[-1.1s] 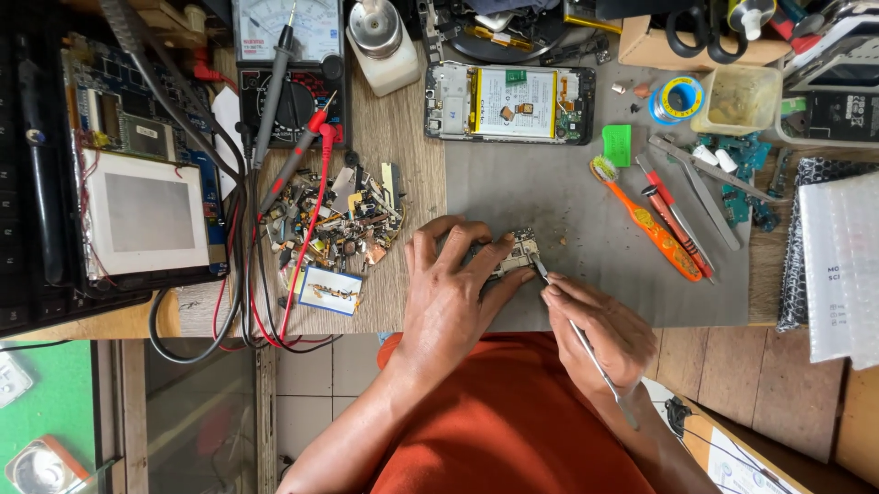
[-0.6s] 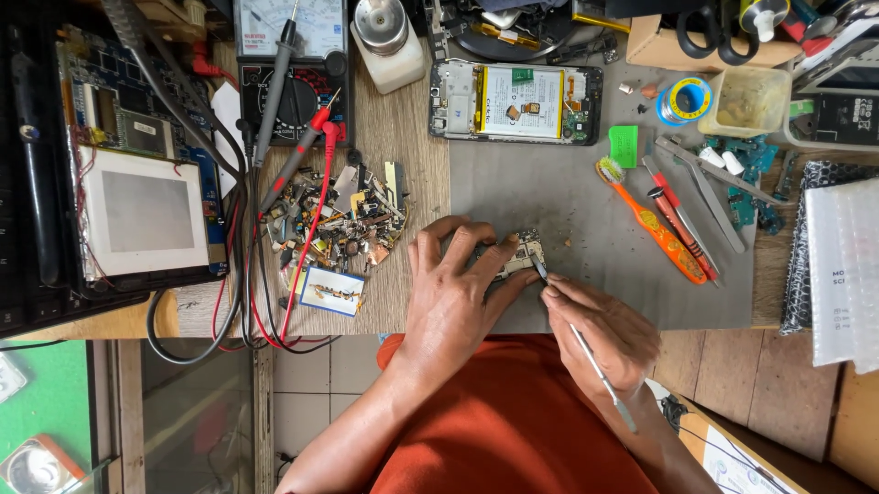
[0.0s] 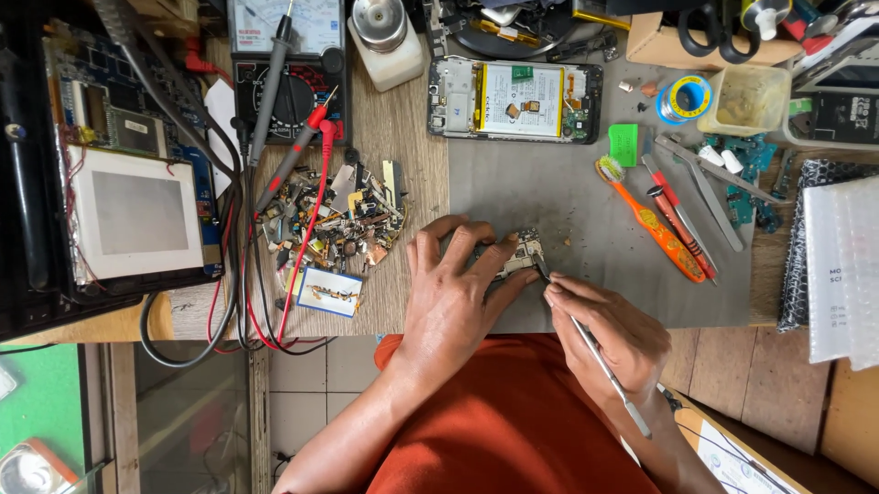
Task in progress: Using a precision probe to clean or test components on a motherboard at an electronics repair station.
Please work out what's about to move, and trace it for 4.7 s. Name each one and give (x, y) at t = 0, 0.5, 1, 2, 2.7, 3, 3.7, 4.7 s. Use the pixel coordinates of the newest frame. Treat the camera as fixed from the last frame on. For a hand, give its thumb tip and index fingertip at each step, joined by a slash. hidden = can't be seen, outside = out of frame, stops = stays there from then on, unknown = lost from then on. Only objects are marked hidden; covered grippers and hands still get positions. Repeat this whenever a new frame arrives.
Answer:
silver metal precision probe: (593, 349) (595, 348) (594, 348) (681, 314) (659, 332) (662, 328) (662, 318) (635, 337)
left hand: (533, 270)/(514, 243) (533, 271)/(513, 242) (535, 271)/(513, 243) (534, 287)/(513, 244) (527, 276)/(534, 260) (543, 269)/(559, 238) (549, 264)/(532, 233) (537, 261)/(522, 235)
right hand: (548, 299)/(550, 292) (549, 297)/(550, 291) (550, 295)/(553, 289) (619, 284)/(618, 267) (610, 278)/(608, 266) (615, 282)/(618, 269) (623, 272)/(627, 246) (585, 288)/(591, 278)

